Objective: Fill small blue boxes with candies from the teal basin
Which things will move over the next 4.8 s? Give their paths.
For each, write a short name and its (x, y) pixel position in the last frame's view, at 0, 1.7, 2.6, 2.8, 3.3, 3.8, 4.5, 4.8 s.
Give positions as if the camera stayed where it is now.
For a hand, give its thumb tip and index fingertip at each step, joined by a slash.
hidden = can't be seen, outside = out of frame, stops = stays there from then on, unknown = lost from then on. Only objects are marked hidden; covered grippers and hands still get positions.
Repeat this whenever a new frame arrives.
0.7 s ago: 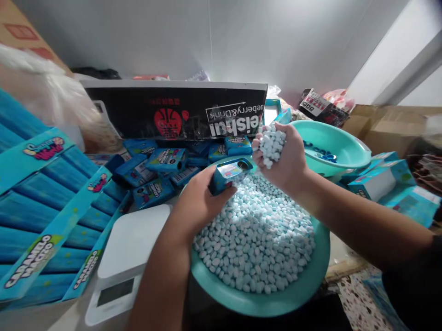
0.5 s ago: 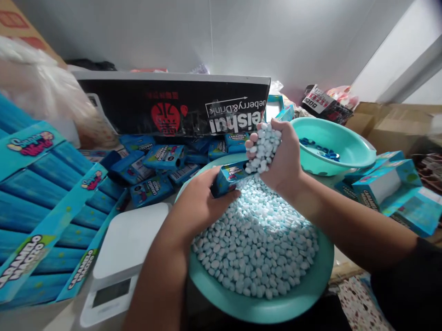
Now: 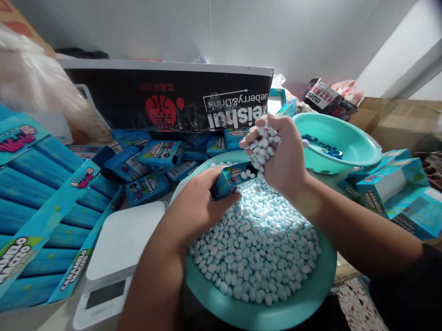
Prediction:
small blue candy box: (233, 178) (222, 167) (231, 177) (228, 179) (228, 172) stops
left hand: (240, 192)/(238, 175) (227, 182)/(222, 165) (233, 190)/(236, 168) (233, 190)/(237, 169) (230, 186)/(228, 167) (228, 187)/(225, 176) (231, 187)/(227, 176) (231, 186)/(228, 173)

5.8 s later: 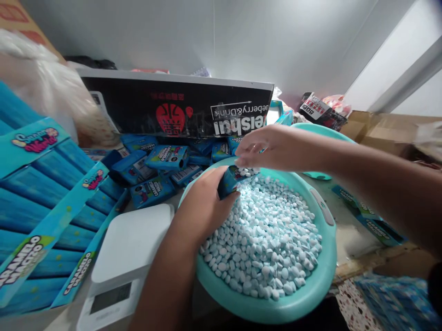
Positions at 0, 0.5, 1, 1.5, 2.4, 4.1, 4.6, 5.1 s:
small blue candy box: (231, 180) (234, 182) (236, 178) (224, 173) (119, 227) stops
small blue candy box: (234, 144) (234, 144) (234, 144) (234, 144) (240, 143) (228, 167) (230, 166) (235, 171)
left hand: (236, 190)/(236, 177) (237, 193)/(239, 178) (239, 190)/(236, 177) (234, 185)/(225, 172) (208, 189)/(166, 168) (247, 174)/(229, 159) (251, 172)/(228, 159) (248, 177)/(232, 162)
right hand: (237, 166)/(238, 162) (263, 175)/(257, 179) (261, 187)/(255, 181) (266, 171)/(250, 165) (243, 145)/(250, 132) unknown

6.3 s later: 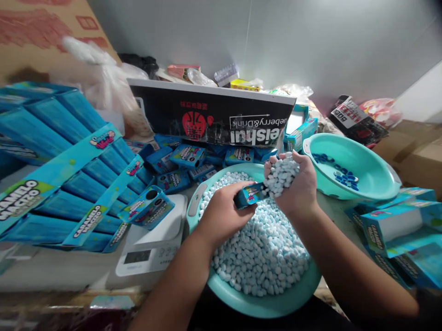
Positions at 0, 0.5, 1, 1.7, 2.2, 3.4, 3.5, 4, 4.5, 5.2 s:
small blue candy box: (251, 194) (253, 195) (251, 196) (251, 195) (252, 194) (240, 180) (243, 184) (253, 194) (251, 194) (244, 184)
handful of pale blue candies: (282, 174) (283, 173) (279, 176) (271, 185) hidden (264, 197) (272, 191) (287, 172) (273, 174) hidden
left hand: (255, 206)/(258, 183) (255, 206)/(259, 184) (256, 207)/(261, 185) (255, 206)/(261, 184) (255, 204)/(256, 183) (246, 188)/(242, 171) (247, 193)/(245, 174) (250, 204)/(257, 185) (249, 205)/(257, 185) (249, 194)/(246, 175)
right hand: (292, 153)/(286, 158) (293, 152)/(285, 158) (287, 157)/(280, 156) (288, 158)/(277, 161) (284, 159)/(271, 160) (267, 183)/(260, 182) (277, 176)/(272, 174) (304, 151)/(291, 154) (296, 148)/(278, 156) (254, 200)/(250, 202)

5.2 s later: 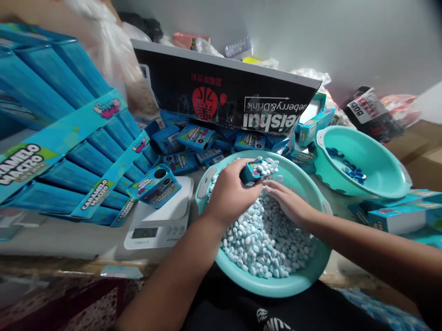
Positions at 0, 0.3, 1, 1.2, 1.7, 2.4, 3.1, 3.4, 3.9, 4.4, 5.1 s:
handful of pale blue candies: hidden hidden (300, 173) (303, 155) (296, 146) hidden hidden hidden hidden hidden hidden
left hand: (262, 180)/(260, 161) (263, 181)/(265, 163) (262, 182)/(262, 163) (262, 185)/(266, 165) (262, 186)/(267, 168) (262, 187)/(265, 167) (260, 187)/(262, 168) stops
right hand: (264, 187)/(258, 189) (261, 188)/(249, 197) (310, 151)/(301, 156) (318, 129)/(305, 135) (315, 119)/(298, 130) (274, 170)/(269, 170) (272, 182)/(262, 163) (273, 178)/(264, 175) (288, 177)/(286, 168) (279, 182)/(287, 185) (266, 191)/(265, 174)

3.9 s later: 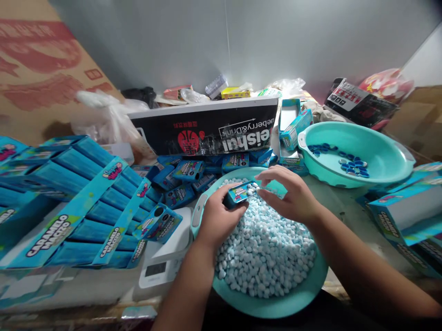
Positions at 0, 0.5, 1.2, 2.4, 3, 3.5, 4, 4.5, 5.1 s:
small blue candy box: (158, 224) (158, 224) (158, 224) (158, 224) (188, 208) (225, 188) (245, 194) stops
small blue candy box: (240, 193) (239, 191) (236, 193) (251, 182) (333, 186) (333, 193) (333, 200) stops
left hand: (248, 202)/(242, 184) (247, 200)/(241, 182) (246, 202)/(241, 183) (196, 203)/(182, 188) unknown
right hand: (260, 192)/(255, 184) (255, 198)/(264, 198) (247, 208)/(243, 192) (258, 183)/(258, 166) (335, 189)/(343, 175) (327, 200)/(305, 186) (259, 250)/(251, 223) (263, 202)/(265, 190) (259, 204)/(258, 188)

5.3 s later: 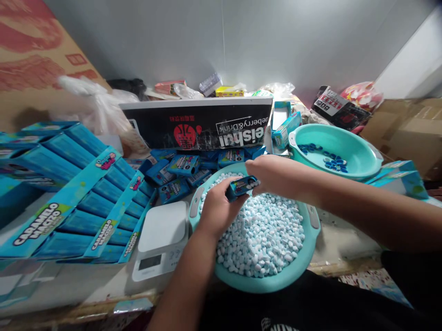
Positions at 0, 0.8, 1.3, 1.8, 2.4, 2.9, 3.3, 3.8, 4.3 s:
small blue candy box: (242, 188) (240, 187) (241, 189) (240, 188) (237, 186) (142, 214) (153, 219) stops
left hand: (247, 195)/(245, 179) (247, 196)/(243, 179) (249, 196)/(245, 180) (249, 196)/(244, 179) (244, 188)/(229, 169) (153, 213)/(115, 198) (129, 261)/(83, 259) (116, 300)/(106, 304) (127, 286)/(110, 298)
right hand: (255, 194)/(253, 180) (256, 189)/(249, 187) (267, 192)/(250, 185) (266, 190)/(251, 180) (264, 191)/(255, 171) (252, 222)/(245, 209) (254, 214)/(253, 217) (255, 201)/(258, 196) (251, 201)/(256, 199)

